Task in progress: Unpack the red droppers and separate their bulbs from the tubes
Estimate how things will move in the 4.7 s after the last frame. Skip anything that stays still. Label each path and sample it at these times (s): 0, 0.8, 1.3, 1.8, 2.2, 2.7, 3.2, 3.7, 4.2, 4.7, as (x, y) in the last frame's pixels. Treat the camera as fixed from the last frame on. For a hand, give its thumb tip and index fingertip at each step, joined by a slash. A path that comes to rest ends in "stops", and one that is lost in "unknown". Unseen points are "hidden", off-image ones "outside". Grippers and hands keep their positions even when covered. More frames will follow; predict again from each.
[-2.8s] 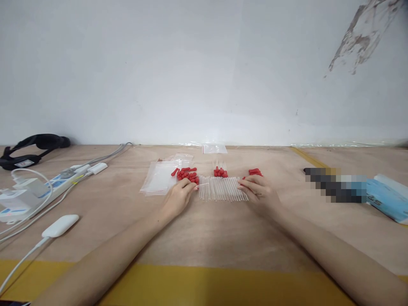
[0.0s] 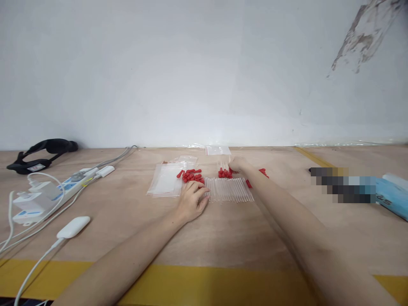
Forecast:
red rubber bulb: (230, 173) (215, 203) (207, 201) (173, 168) (184, 164) (189, 161) hidden hidden hidden hidden
clear dropper tube: (229, 164) (222, 203) (232, 202) (249, 189) (246, 191) hidden hidden hidden hidden hidden
red rubber bulb: hidden hidden hidden hidden (221, 175) (221, 175) (221, 174) (211, 191) (214, 203) (216, 209)
clear dropper tube: hidden hidden hidden hidden hidden hidden hidden (224, 190) (225, 204) (224, 209)
left hand: (208, 196)/(210, 192) (217, 204)/(216, 201) (208, 200)/(203, 206) (177, 169)/(178, 162) (188, 167)/(187, 165) (194, 160)/(192, 163) (225, 169)/(219, 172) (207, 192)/(207, 193) (217, 207)/(219, 197) (219, 210)/(215, 212)
right hand: (222, 159)/(221, 159) (226, 204)/(219, 204) (237, 202)/(232, 201) (251, 184)/(249, 183) (244, 187)/(244, 188) (244, 186)/(246, 187) (248, 183)/(249, 189) (243, 189)/(241, 176) (227, 204)/(224, 205) (232, 211)/(226, 211)

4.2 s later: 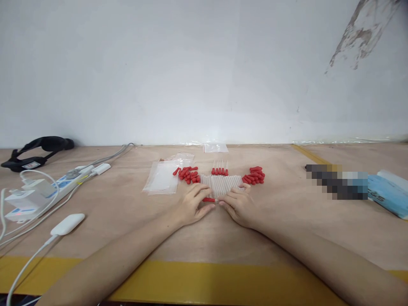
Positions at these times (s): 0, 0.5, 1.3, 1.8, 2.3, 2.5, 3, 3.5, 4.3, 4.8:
red rubber bulb: (209, 200) (211, 206) (178, 162) hidden hidden hidden hidden hidden hidden hidden
clear dropper tube: (220, 201) (219, 206) (243, 186) hidden hidden hidden hidden hidden hidden hidden
red rubber bulb: (214, 172) (214, 172) (214, 172) (214, 172) (211, 161) (207, 171) (208, 198) (210, 206) (180, 160) hidden
clear dropper tube: (215, 163) (215, 163) (215, 163) (215, 163) (214, 155) (217, 170) (219, 200) (217, 206) (236, 186) hidden
left hand: (212, 204)/(214, 195) (214, 207)/(210, 210) (184, 165)/(180, 162) (209, 167)/(205, 168) (212, 167)/(209, 163) (207, 171)/(205, 172) (212, 204)/(212, 195) (213, 207)/(208, 209) (183, 162)/(183, 161) (185, 157)/(183, 163)
right hand: (222, 201)/(219, 202) (226, 208)/(221, 208) (244, 183)/(241, 182) (236, 186)/(238, 182) (244, 179)/(244, 181) (238, 186)/(239, 174) (222, 201)/(218, 199) (223, 207)/(222, 208) (240, 182)/(236, 181) (229, 187)/(233, 184)

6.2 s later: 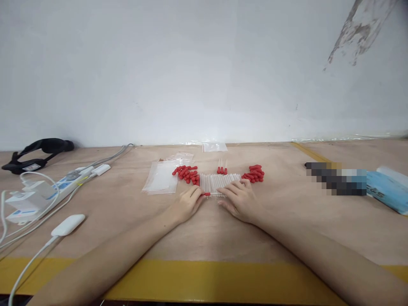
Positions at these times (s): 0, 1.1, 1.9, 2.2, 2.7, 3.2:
red rubber bulb: (206, 195) (209, 205) hidden hidden hidden hidden
clear dropper tube: (217, 195) (217, 204) (240, 186) hidden hidden hidden
dropper with red bulb: (219, 167) (219, 167) (219, 167) (219, 167) (220, 169) (211, 193)
left hand: (203, 197)/(204, 198) (212, 207)/(208, 207) unknown
right hand: (220, 201)/(218, 192) (228, 206)/(219, 205) (242, 181)/(238, 180) (237, 184)/(235, 183) (236, 181)/(237, 179) (223, 198)/(221, 184)

